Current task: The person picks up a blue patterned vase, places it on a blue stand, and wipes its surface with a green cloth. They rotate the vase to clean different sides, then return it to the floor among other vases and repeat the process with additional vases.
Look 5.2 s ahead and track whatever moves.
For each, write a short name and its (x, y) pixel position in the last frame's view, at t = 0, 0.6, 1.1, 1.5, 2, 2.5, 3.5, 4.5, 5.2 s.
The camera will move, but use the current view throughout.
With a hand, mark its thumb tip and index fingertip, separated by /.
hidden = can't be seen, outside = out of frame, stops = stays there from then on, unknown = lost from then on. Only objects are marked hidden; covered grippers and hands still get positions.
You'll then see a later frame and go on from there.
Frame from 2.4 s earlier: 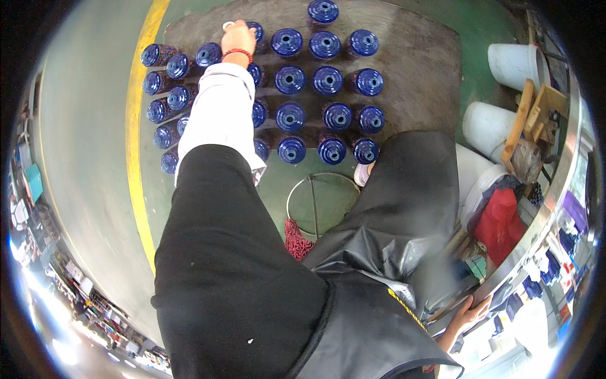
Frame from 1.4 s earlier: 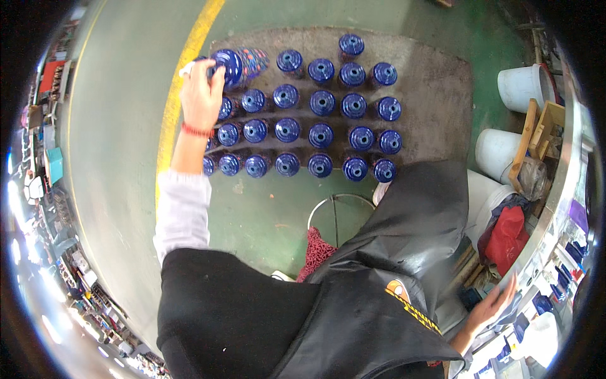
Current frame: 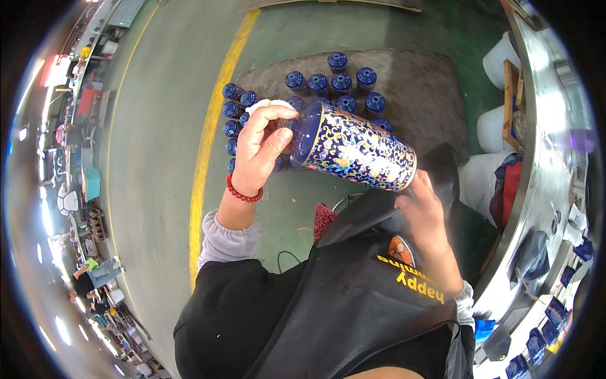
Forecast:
blue patterned vase: (352, 147) (399, 166) (490, 184) (533, 305) (483, 354) (489, 356) (489, 357) (490, 355) (486, 347)
flat green scraper: hidden (417, 230) (454, 257) (473, 334) (443, 372) (448, 377) (464, 352) hidden hidden
left hand: (286, 133)/(292, 115) (375, 112)/(372, 100) (522, 130)/(508, 116) (574, 290)/(566, 282) (517, 346)/(502, 340) (495, 361)/(513, 337) (454, 360)/(497, 352) (462, 360)/(498, 352) (499, 349)/(509, 331)
right hand: (400, 201)/(396, 174) (423, 226)/(414, 194) (467, 255)/(459, 222) (482, 343)/(487, 309) (450, 377)/(460, 361) outside/(464, 363) (458, 348)/(465, 354) (476, 352)/(489, 359) (485, 359)/(490, 347)

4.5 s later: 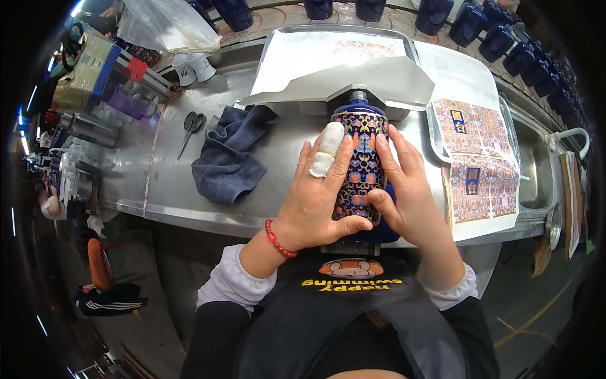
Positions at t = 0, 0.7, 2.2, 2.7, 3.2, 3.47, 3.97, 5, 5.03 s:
left hand: (372, 233)/(351, 140) (344, 144)/(331, 111) (355, 130)/(341, 111) (358, 134)/(340, 110) (361, 152)/(335, 114) (355, 147)/(332, 112) (362, 150)/(333, 110) (354, 148)/(334, 108) (356, 149)/(334, 108)
right hand: (363, 196)/(378, 139) (380, 149)/(377, 121) (367, 139)/(362, 121) (368, 141)/(364, 121) (370, 156)/(365, 116) (378, 158)/(364, 119) (371, 155)/(366, 116) (377, 161)/(367, 119) (376, 162)/(366, 118)

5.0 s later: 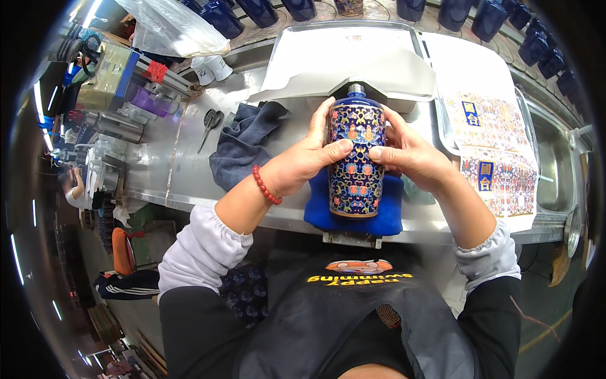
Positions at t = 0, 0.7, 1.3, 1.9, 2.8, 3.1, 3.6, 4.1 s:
flat green scraper: (418, 191) (415, 180) (413, 172) (422, 157) (396, 161) (395, 159) (398, 166) (395, 165)
left hand: (351, 140)/(336, 102) (345, 155)/(315, 94) (363, 221)/(366, 157) (343, 133)/(328, 103) (351, 137)/(335, 102) (359, 144)/(334, 101) (353, 139)/(336, 99) (360, 141)/(337, 97)
right hand: (372, 152)/(370, 111) (387, 152)/(395, 119) (411, 204)/(413, 169) (422, 166)/(422, 134) (376, 147)/(367, 119) (372, 149)/(366, 119) (374, 150)/(364, 118) (370, 141)/(364, 119)

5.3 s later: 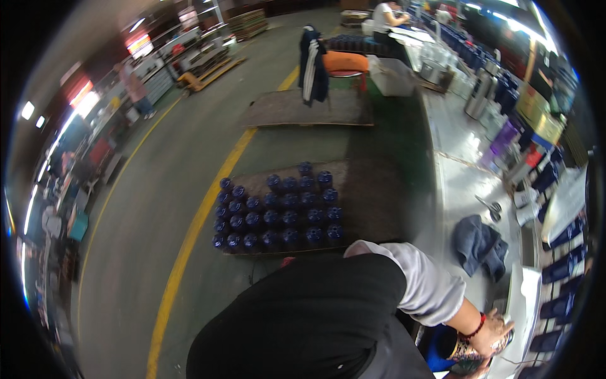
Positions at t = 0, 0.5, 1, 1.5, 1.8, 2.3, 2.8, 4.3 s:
blue patterned vase: (471, 345) (476, 322) (480, 351) (480, 343) (480, 341) (478, 345) (477, 343) (473, 341)
left hand: (486, 353)/(512, 316) (461, 365)/(498, 329) (455, 366)/(494, 329) (448, 357)/(486, 335) (451, 355)/(492, 333) (445, 355)/(492, 324) (461, 347)/(492, 326) (492, 341)/(500, 323)
right hand: (482, 361)/(487, 352) (488, 339)/(492, 329) (479, 374)/(487, 361) outside (433, 369)/(451, 370) (435, 371)/(454, 371) (461, 357)/(476, 358) (457, 353)/(478, 354)

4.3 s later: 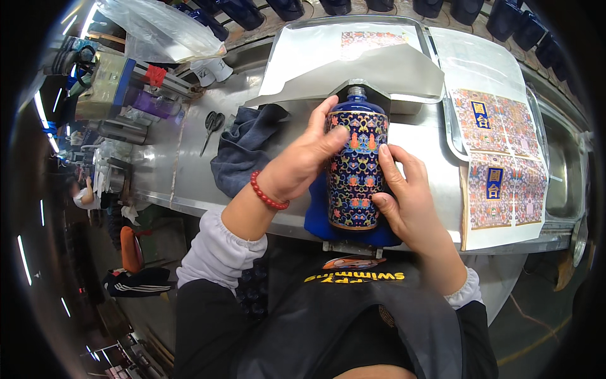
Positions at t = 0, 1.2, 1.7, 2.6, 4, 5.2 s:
blue patterned vase: (356, 165) (357, 164) (357, 163) (356, 163) (341, 179) (317, 217)
left hand: (354, 137)/(337, 104) (362, 157)/(328, 101) (366, 152)/(328, 104) (358, 226)/(357, 181) (299, 102)/(314, 108) (240, 222)/(242, 219)
right hand: (373, 195)/(380, 149) (370, 193)/(378, 148) (372, 191)/(379, 148) (410, 187)/(411, 173) (391, 213)/(396, 181) (389, 207)/(378, 184)

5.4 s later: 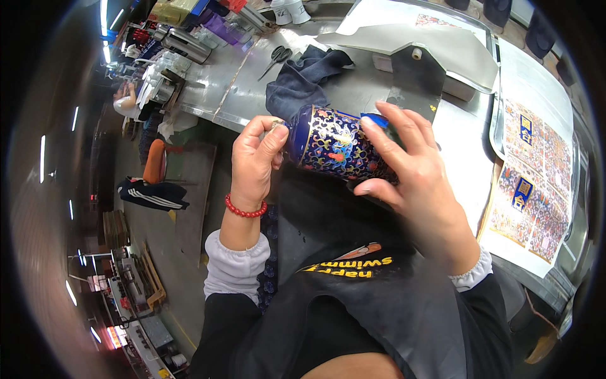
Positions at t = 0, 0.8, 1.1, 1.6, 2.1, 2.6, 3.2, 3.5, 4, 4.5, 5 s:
blue patterned vase: (343, 145) (339, 144) (341, 145) (341, 142) (390, 129) (404, 114) (405, 113) (396, 129) (525, 227) (553, 280) hidden
flat green scraper: hidden hidden hidden hidden hidden (423, 177) hidden hidden hidden hidden (517, 206)
left hand: (282, 127)/(284, 128) (285, 132)/(287, 131) (283, 133)/(287, 131) (284, 127)/(289, 124) (387, 54)/(394, 66) (389, 40)/(419, 65) (392, 85)/(403, 75) (380, 82)/(424, 90) (528, 244)/(556, 157) (537, 300)/(589, 212) (496, 166)/(476, 52)
right hand: (366, 183)/(370, 130) (363, 163)/(360, 142) (351, 188)/(360, 122) (350, 172)/(353, 121) (400, 186)/(421, 139) (392, 180)/(424, 133) (416, 117)/(438, 90) (446, 94)/(456, 64) (574, 198)/(580, 199) unknown

